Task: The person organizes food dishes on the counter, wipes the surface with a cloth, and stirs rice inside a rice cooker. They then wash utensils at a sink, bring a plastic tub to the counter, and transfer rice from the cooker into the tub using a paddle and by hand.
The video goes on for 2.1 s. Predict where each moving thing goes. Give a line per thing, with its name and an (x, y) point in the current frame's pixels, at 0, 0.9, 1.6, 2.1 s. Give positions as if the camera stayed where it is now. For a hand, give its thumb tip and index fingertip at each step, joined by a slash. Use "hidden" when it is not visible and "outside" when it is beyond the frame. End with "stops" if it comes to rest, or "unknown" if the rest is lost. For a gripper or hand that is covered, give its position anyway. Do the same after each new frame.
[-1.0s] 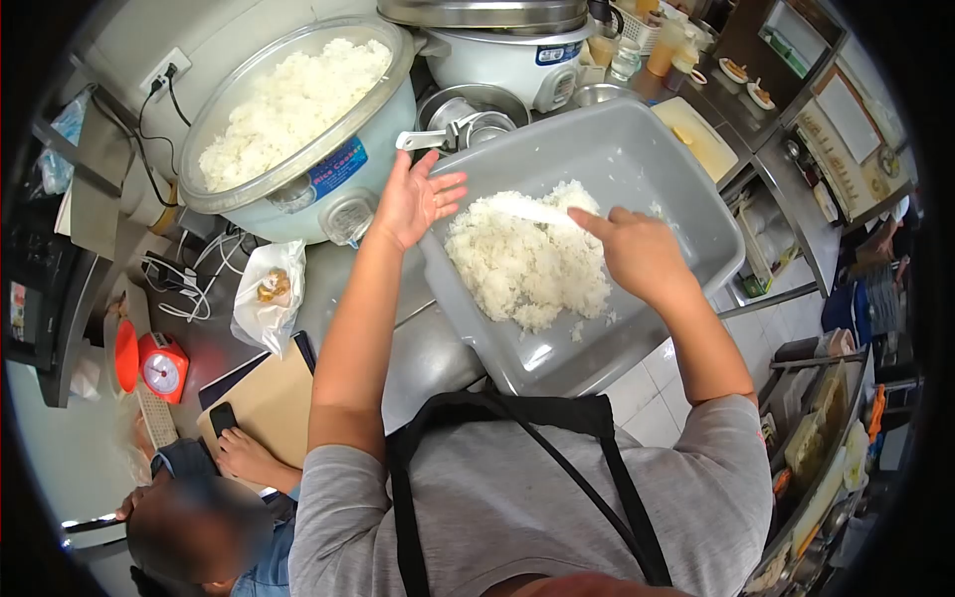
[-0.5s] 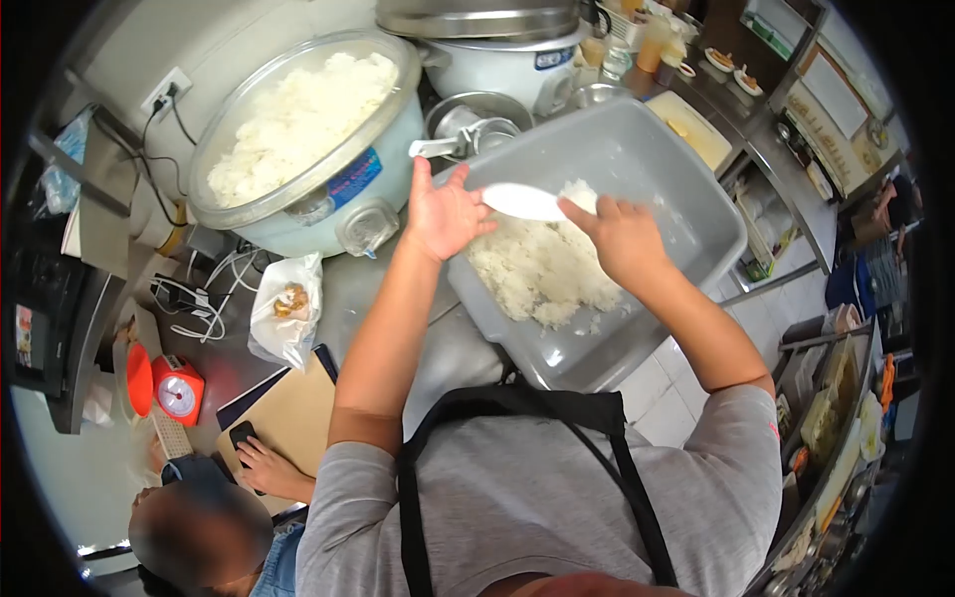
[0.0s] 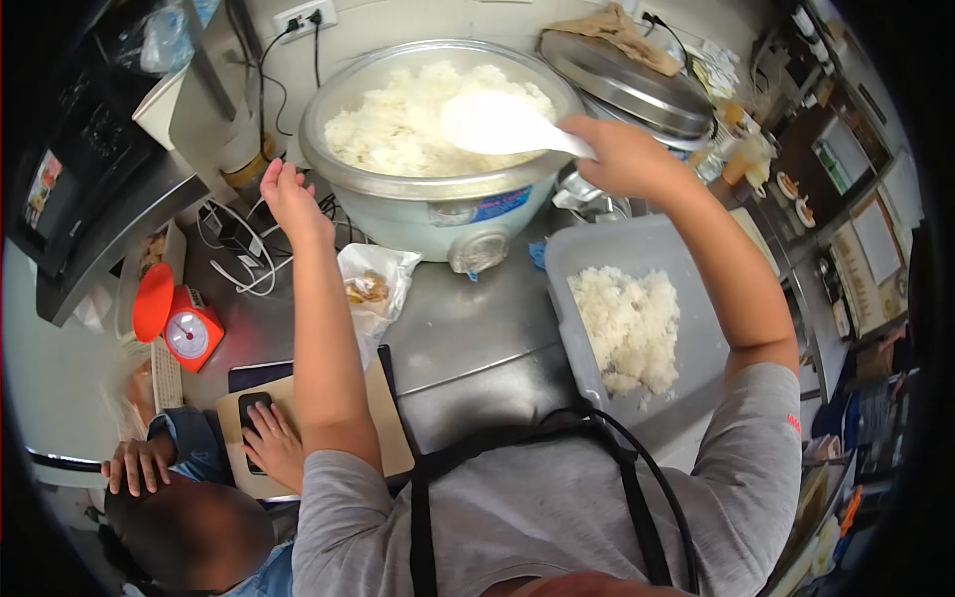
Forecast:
white plastic rice paddle: (515, 127) (431, 161) (425, 168) (421, 166)
left hand: (287, 162)/(281, 159) (296, 133)/(301, 135) (295, 133)/(298, 136) (295, 134)/(288, 143)
right hand: (591, 156)/(574, 134) (445, 174)/(439, 163) (439, 178)/(441, 166) (431, 175)/(426, 160)

